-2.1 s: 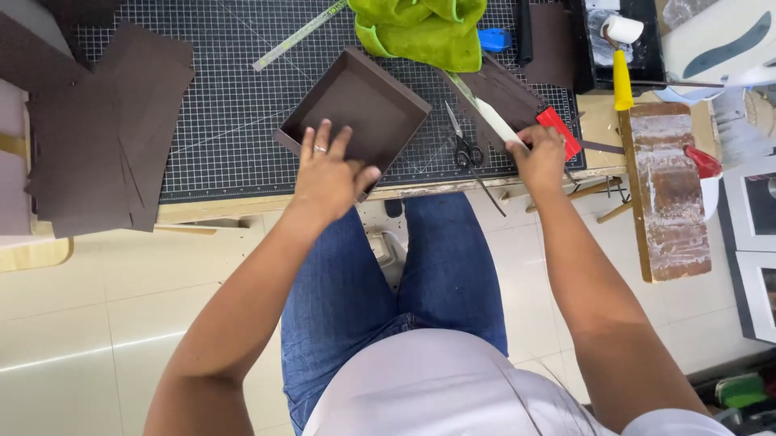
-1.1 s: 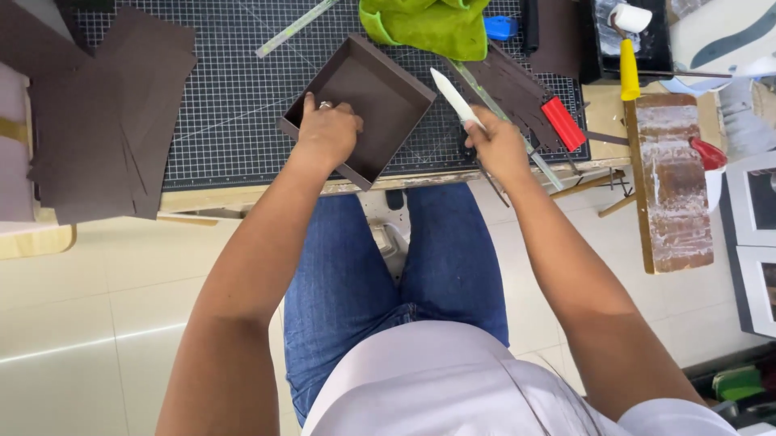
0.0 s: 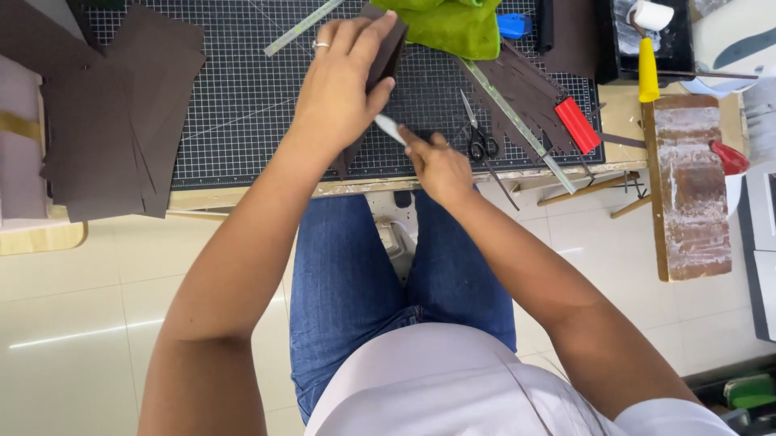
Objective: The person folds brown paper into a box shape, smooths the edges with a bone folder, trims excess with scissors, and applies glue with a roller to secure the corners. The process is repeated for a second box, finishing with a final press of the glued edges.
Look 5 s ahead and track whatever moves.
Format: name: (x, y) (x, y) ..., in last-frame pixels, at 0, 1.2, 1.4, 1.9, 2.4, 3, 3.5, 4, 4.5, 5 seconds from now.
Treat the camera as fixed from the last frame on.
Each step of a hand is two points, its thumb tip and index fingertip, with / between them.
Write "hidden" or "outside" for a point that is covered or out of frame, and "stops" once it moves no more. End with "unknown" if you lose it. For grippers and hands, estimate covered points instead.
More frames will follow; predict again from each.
shallow brown paper box: (376, 70) (378, 80) (380, 69) (384, 68) (383, 68) (384, 72) (370, 101) (383, 101) stops
white bone folder: (395, 131) (386, 146) (369, 184) (372, 175) (368, 181) (366, 165) (373, 166) (354, 181) (365, 187) (356, 181)
left hand: (390, 83)/(389, 14) (374, 86)/(391, 36) (378, 83)/(391, 36) (374, 84)/(390, 38) (373, 80)/(391, 38) (373, 83)/(390, 41) (371, 98)/(395, 50) (380, 106)/(411, 66) stops
right hand: (409, 151)/(402, 125) (404, 163)/(394, 140) (386, 202)/(373, 177) (390, 189)/(372, 173) (381, 183)/(368, 177) (383, 184)/(392, 192) (391, 181)/(375, 157) (368, 196)/(347, 170) (378, 204)/(358, 179) (367, 195)/(349, 169)

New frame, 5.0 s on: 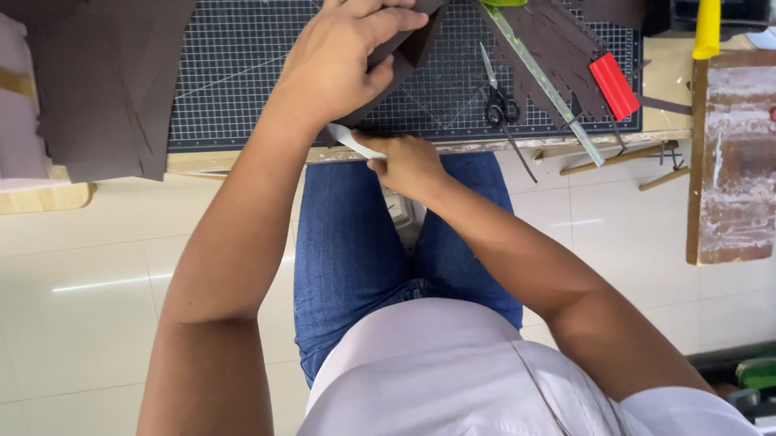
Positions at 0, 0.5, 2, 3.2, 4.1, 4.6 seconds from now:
shallow brown paper box: (390, 56) (385, 52) (388, 50) (386, 47) (369, 88) (370, 87)
white bone folder: (360, 147) (360, 131) (373, 121) (358, 156) (439, 87) (421, 169)
left hand: (379, 62)/(419, 14) (380, 62)/(417, 12) (378, 61)/(412, 15) (382, 57)/(413, 9) (353, 115)/(372, 111) (353, 114)/(371, 110)
right hand: (372, 163)/(352, 134) (375, 146)/(365, 138) (398, 151)/(380, 138) (372, 175)/(359, 151) (457, 105)/(444, 97) (442, 183)/(430, 167)

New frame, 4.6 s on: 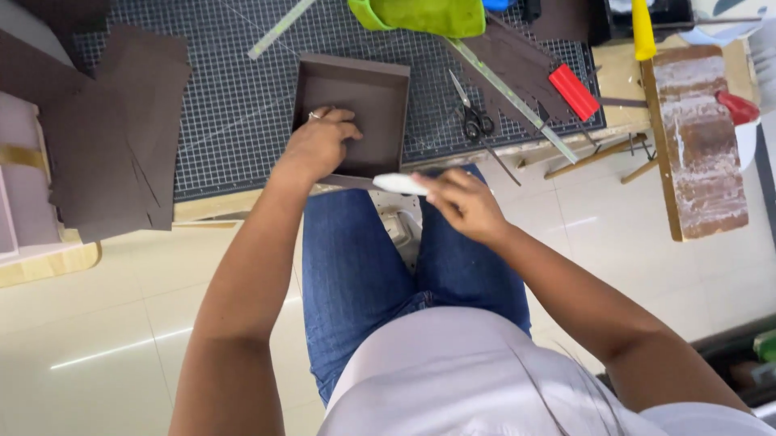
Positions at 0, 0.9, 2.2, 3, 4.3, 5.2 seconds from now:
shallow brown paper box: (354, 119) (352, 125) (345, 124) (352, 119) (353, 115) (340, 102)
white bone folder: (410, 185) (462, 142) (442, 163) (446, 146) (522, 59) (535, 73)
black-handled scissors: (469, 110) (469, 110) (469, 110) (469, 110) (469, 110) (473, 132)
left hand: (341, 144)/(358, 139) (412, 138)/(408, 130) (399, 98)/(398, 98) (416, 111)/(410, 126) (423, 75)/(389, 109) (381, 102)/(380, 107)
right hand: (431, 196)/(418, 182) (469, 159)/(472, 134) (457, 181)/(452, 164) (455, 164)/(446, 148) (514, 83)/(523, 60) (461, 161)/(478, 163)

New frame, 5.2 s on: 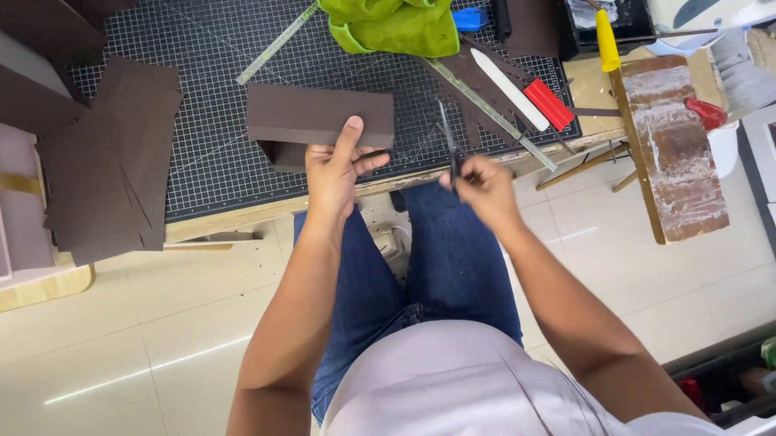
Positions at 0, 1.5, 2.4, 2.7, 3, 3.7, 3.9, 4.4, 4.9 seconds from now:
shallow brown paper box: (320, 124) (342, 147) (336, 138) (330, 128) (330, 116) (381, 146) (400, 134) stops
black-handled scissors: (452, 148) (426, 191) (444, 112) (457, 85) (414, 59) (451, 181) (402, 222) (393, 226) (387, 224)
left hand: (359, 122)/(359, 127) (381, 137)/(387, 140) (371, 131)/(373, 130) (369, 120)/(371, 121) (347, 163)/(339, 162) (325, 173)/(327, 151) (357, 180)/(355, 156) (362, 187)/(358, 155) (362, 186)/(359, 155)
right hand: (442, 176)/(459, 177) (416, 214)/(420, 232) (417, 139)/(445, 125) (421, 105)/(456, 92) (391, 95)/(423, 72) (432, 205)/(449, 205) (400, 253)/(413, 249) (394, 255)/(408, 264) (387, 250)/(401, 269)

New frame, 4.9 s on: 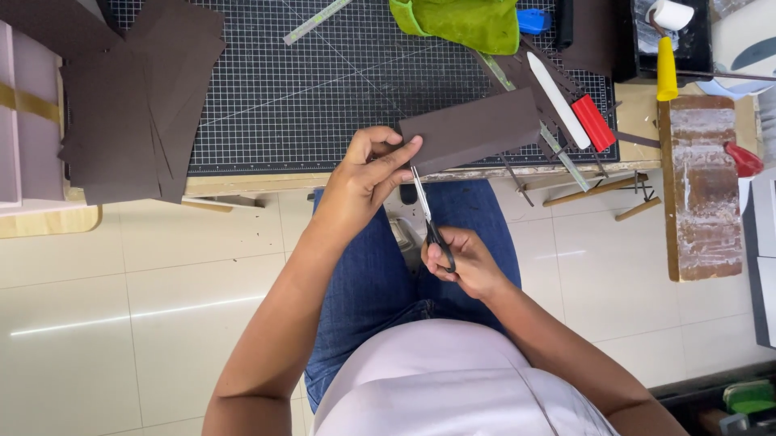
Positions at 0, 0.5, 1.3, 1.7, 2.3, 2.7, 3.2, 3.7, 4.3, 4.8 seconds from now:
shallow brown paper box: (469, 130) (469, 128) (462, 134) (455, 137) (430, 144) (383, 142) (382, 133) (380, 135) (397, 129) (394, 130)
black-handled scissors: (428, 218) (431, 214) (467, 149) (471, 153) (620, 99) (515, 116) (507, 107) stops
white glue roller with yellow handle: (666, 47) (666, 47) (666, 47) (666, 47) (666, 47) (666, 47) (666, 47) (666, 47) (667, 40) (678, 32)
left hand: (414, 175)/(418, 143) (410, 173)/(419, 144) (391, 175)/(395, 170) (263, 95)/(172, 72) (392, 84)/(389, 52) (389, 88)/(388, 56) (464, 129)/(452, 110) (468, 105)/(451, 104) (441, 79)/(444, 39) (431, 66)/(442, 38)
right hand: (422, 244)/(432, 265) (432, 248)/(446, 262) (440, 182)/(471, 184) (440, 186)/(473, 189) (591, 114)/(599, 133) (513, 139)/(518, 133) (445, 147)/(459, 129) (493, 145)/(496, 136) (661, 57)/(678, 51) (679, 45)/(684, 33)

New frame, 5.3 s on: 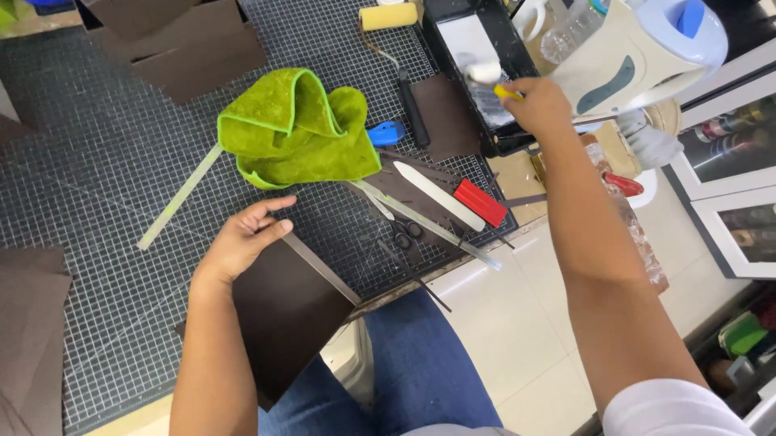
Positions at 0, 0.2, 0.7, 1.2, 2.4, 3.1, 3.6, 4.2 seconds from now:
white glue roller with yellow handle: (498, 90) (500, 70) (362, 307) (322, 292) (304, 249) (305, 250) (371, 317) (368, 300)
left hand: (288, 227)/(293, 199) (284, 225)/(288, 198) (267, 219)/(277, 202) (243, 207)/(268, 199) (216, 213)/(246, 205) (216, 209)/(245, 201) (216, 219)/(259, 199) (214, 220)/(255, 198)
right hand: (505, 101)/(503, 88) (509, 85)/(510, 67) (392, 331)/(374, 312) (338, 316)/(330, 294) (320, 274)/(308, 254) (320, 271)/(309, 254) (396, 344)/(380, 315) (391, 329)/(380, 298)

